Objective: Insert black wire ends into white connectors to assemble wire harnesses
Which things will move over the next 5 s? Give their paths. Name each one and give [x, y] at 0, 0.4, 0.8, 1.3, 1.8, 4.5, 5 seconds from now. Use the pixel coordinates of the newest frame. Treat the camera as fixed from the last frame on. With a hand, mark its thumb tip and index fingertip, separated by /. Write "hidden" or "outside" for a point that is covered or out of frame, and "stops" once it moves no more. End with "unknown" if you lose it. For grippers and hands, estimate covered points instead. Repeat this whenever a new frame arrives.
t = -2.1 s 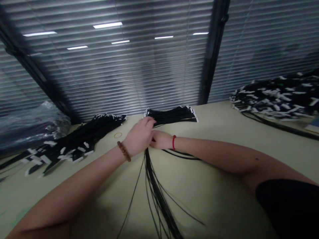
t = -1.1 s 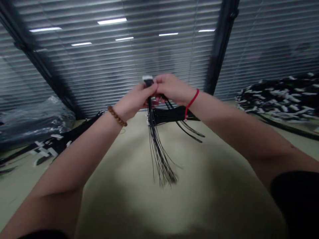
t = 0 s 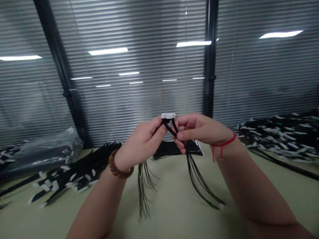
black wire harness with white connectors: [169, 129] [121, 116] [126, 120] [161, 144] [161, 144] [169, 214] [169, 214]
left hand: [169, 126]/[171, 134] [118, 109]/[118, 112] [122, 115]/[122, 119] [171, 129]/[173, 133] [170, 128]/[171, 130] unknown
right hand: [175, 139]/[174, 137] [189, 136]/[179, 126] [186, 116]/[181, 112] [173, 126]/[164, 117] [173, 125]/[165, 120] unknown

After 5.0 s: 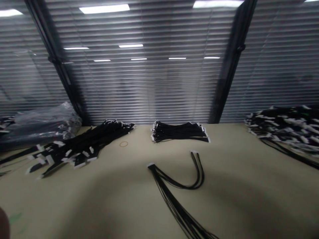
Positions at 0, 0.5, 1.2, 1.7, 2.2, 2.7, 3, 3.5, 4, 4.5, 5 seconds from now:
black wire harness with white connectors: [167, 193] [167, 193] [172, 197] [171, 204] [169, 200] [175, 199] [176, 197] [181, 204] [186, 204] [180, 202] [182, 198]

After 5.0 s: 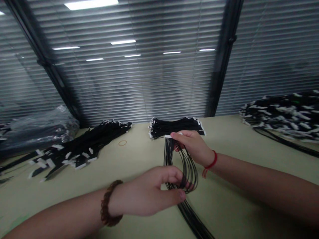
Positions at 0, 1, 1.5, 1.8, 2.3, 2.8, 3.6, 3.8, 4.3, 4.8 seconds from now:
black wire harness with white connectors: [180, 189] [178, 186] [149, 209] [153, 203] [159, 194] [170, 191] [173, 175] [191, 170] [190, 198] [193, 200]
left hand: [191, 195]/[194, 191] [177, 213]/[174, 208] [168, 140]/[169, 147] [169, 137]/[170, 146] [166, 149]/[165, 153] [171, 178]/[169, 170] [158, 145]/[156, 151] [166, 154]/[164, 157] [180, 188]/[175, 191] [178, 186]/[175, 187]
right hand: [169, 133]/[176, 143] [167, 140]/[170, 147] [152, 191]/[159, 200] [156, 177]/[162, 191] [157, 169]/[166, 178] unknown

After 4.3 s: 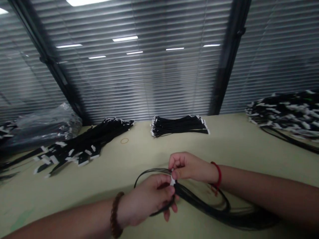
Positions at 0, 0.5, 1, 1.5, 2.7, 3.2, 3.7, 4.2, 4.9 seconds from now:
black wire harness with white connectors: [194, 199] [197, 202] [190, 194] [184, 185] [176, 191] [187, 199] [189, 201] [186, 206] [184, 210]
left hand: [183, 189]/[178, 192] [182, 187]/[178, 187] [170, 172]/[166, 157] [163, 165]/[159, 154] [171, 178]/[169, 169] [170, 177]/[171, 167] [169, 177]/[170, 167] [172, 182]/[173, 172] [176, 187]/[174, 177]
right hand: [170, 178]/[171, 172] [170, 182]/[175, 173] [187, 166]/[195, 165] unknown

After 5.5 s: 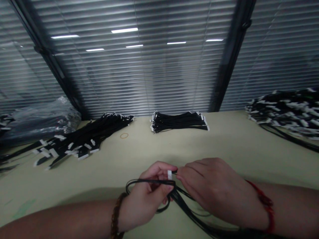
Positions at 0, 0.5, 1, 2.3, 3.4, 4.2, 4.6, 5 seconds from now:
black wire harness with white connectors: [184, 204] [187, 193] [183, 190] [186, 200] [186, 201] [185, 200] [185, 201] [184, 205]
left hand: [177, 182]/[176, 173] [169, 166]/[166, 159] [168, 165]/[166, 158] [173, 176]/[172, 167] [174, 176]/[172, 167] [171, 175]/[170, 165] [171, 177]/[171, 167] [174, 183]/[175, 173]
right hand: [183, 178]/[185, 185] [201, 161]/[205, 161] unknown

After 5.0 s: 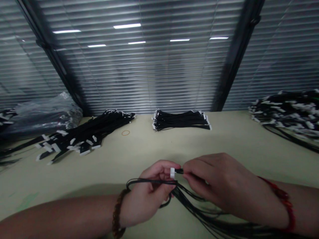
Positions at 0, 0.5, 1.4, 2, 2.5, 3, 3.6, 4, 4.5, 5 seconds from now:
black wire harness with white connectors: [188, 203] [188, 205] [189, 207] [189, 210] [187, 203] [187, 195] stops
left hand: [179, 181]/[179, 171] [179, 178]/[178, 171] [181, 182]/[180, 174] [181, 187]/[182, 178] [176, 182]/[176, 171] [172, 171]/[171, 162] stops
right hand: [189, 172]/[192, 180] [189, 172]/[194, 180] [191, 176]/[200, 186] [190, 169]/[186, 160] [188, 170]/[182, 147] [209, 187]/[217, 198] [181, 182]/[185, 192] [186, 181]/[191, 193] [185, 184]/[185, 194] [208, 182]/[196, 190]

